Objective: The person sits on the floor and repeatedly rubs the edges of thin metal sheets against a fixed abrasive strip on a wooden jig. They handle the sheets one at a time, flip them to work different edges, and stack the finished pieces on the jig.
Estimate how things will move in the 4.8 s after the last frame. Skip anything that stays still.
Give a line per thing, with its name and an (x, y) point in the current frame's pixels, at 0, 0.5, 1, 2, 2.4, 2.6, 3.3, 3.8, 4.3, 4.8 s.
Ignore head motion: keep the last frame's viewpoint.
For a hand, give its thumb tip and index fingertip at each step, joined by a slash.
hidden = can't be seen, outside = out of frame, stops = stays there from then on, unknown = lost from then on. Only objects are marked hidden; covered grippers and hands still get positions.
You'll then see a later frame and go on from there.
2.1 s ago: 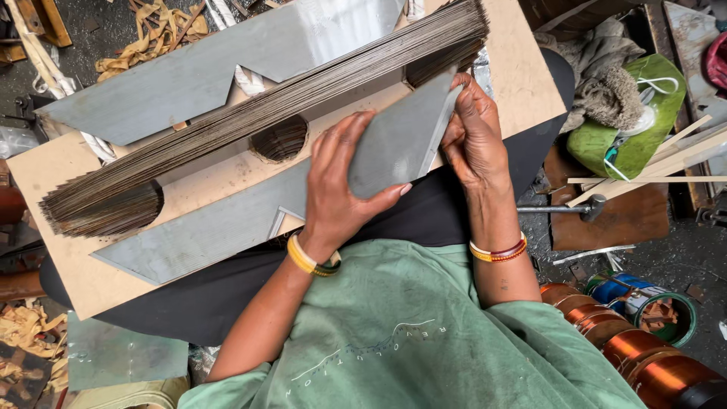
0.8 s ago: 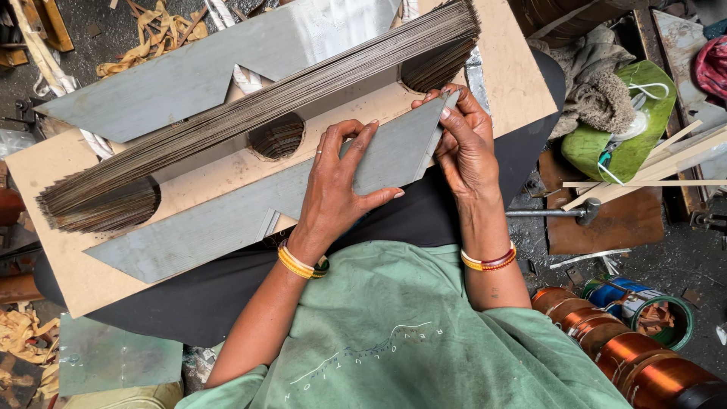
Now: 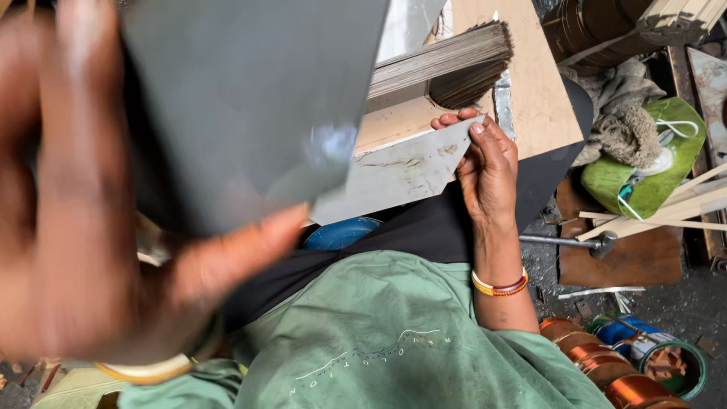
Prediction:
plain grey notched metal sheet: (193, 102) (184, 63) (174, 17) stops
rust-stained notched metal sheet: (369, 182) (301, 194) (310, 196) (292, 200) (291, 201) (299, 194) (291, 199) (292, 201) (289, 199) (201, 65)
right hand: (474, 126)/(462, 117) (478, 120)/(464, 108) (490, 121)/(465, 108) (476, 135)/(464, 127) (485, 130)/(471, 117) (490, 126)/(471, 119) (485, 130)/(468, 121) (470, 134)/(468, 126) (461, 141)/(467, 123) (440, 136)/(435, 123)

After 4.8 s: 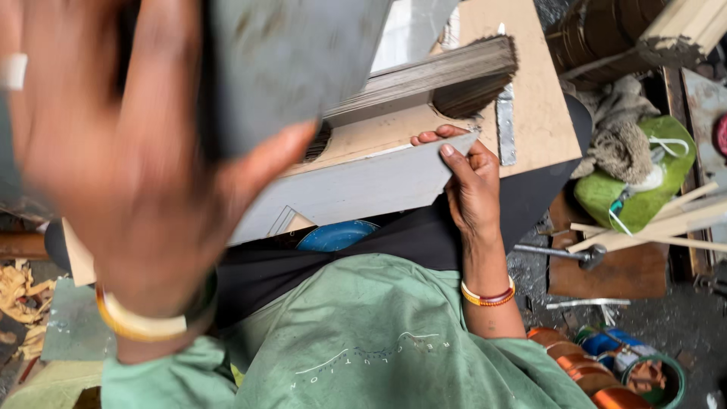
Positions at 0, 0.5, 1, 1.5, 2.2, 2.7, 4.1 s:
rust-stained notched metal sheet: (216, 68) (199, 80) (188, 87) stops
pale grey notched metal sheet: (318, 191) (286, 196) (292, 200) (291, 185) (291, 193) (288, 191) (324, 187)
right hand: (444, 147)/(440, 134) (441, 145)/(437, 128) (457, 144)/(437, 125) (498, 128)/(500, 107) (487, 150)/(482, 135) (472, 126)/(498, 99) (545, 124)/(548, 117)

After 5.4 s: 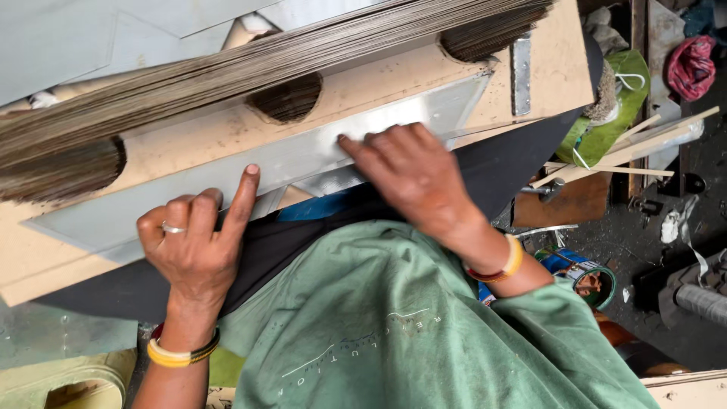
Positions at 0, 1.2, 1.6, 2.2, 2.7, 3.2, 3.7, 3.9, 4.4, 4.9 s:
pale grey notched metal sheet: (273, 165) (306, 78) (308, 77) (300, 75) (298, 80) (270, 81) (273, 75) (273, 72) hidden hidden
left hand: (233, 195)/(249, 165) (257, 100)/(282, 60) (269, 85)/(278, 43) (257, 88)/(278, 42) (253, 83)/(278, 42) (236, 74)/(227, 80) (229, 72)/(231, 81) (250, 78)/(233, 72) (257, 91)/outside (236, 97)/outside
right hand: (376, 163)/(355, 136) outside outside outside outside outside outside outside (397, 53)/(342, 6) (387, 30)/(318, 56)

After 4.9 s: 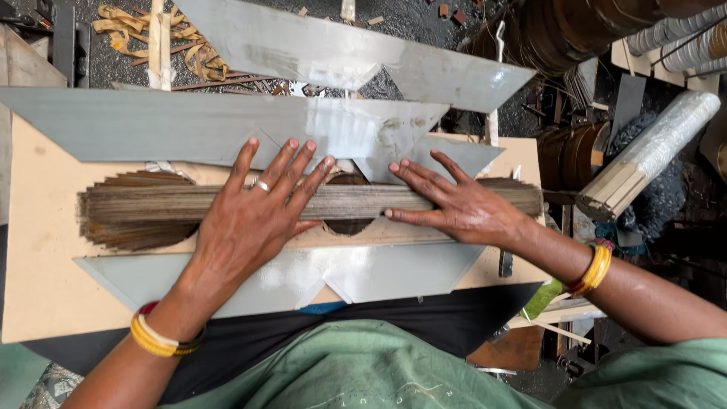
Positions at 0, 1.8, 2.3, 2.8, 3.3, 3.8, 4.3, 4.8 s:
rust-stained notched metal sheet: (233, 123) (267, 120) (262, 112) (324, 128) (343, 257) (354, 213) (347, 201) (341, 204)
right hand: (435, 206)/(388, 213) (345, 169)/(346, 128) (232, 194)/(235, 108) (347, 218)/(382, 162) (395, 276)/(409, 274) (397, 244)/(394, 238) (385, 231)/(388, 223) (394, 228)/(403, 219)

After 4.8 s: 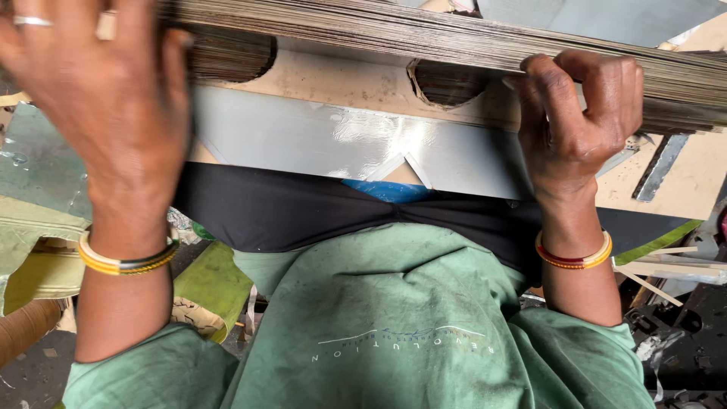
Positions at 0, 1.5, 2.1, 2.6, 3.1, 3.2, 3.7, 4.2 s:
shiny grey notched metal sheet: (400, 139) (400, 139) (400, 139) (400, 134) (406, 135) (407, 134) (416, 142) (417, 152)
left hand: (182, 54)/(170, 11) (378, 72)/outside (410, 131)/(453, 100) (391, 170)/(387, 104) (399, 170)/(391, 104) (399, 163)/(393, 100) (409, 181)/(400, 116) (398, 188)/(398, 120)
right hand: (517, 86)/(537, 71) (550, 87)/(541, 46) (508, 120)/(543, 70) (419, 181)/(447, 115) (433, 175)/(453, 114) (438, 174)/(456, 114) (432, 186)/(462, 124) (435, 195)/(468, 137)

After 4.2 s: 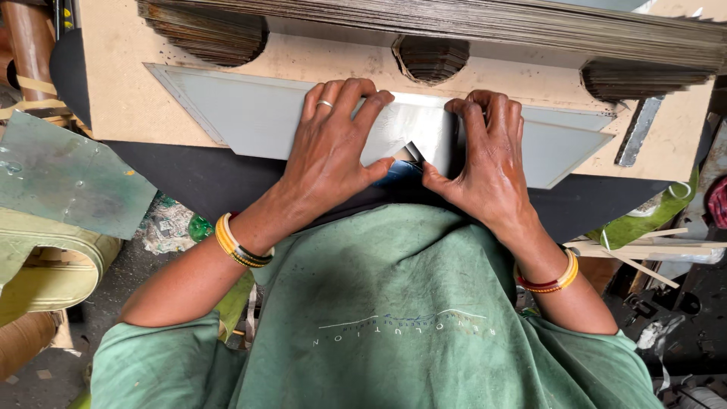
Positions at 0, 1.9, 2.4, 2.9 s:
shiny grey notched metal sheet: (407, 123) (521, 52) (505, 59) (489, 43)
left hand: (391, 162)/(387, 93) (483, 50)/(490, 21) (482, 57)/(488, 32) (458, 21)/(460, 21)

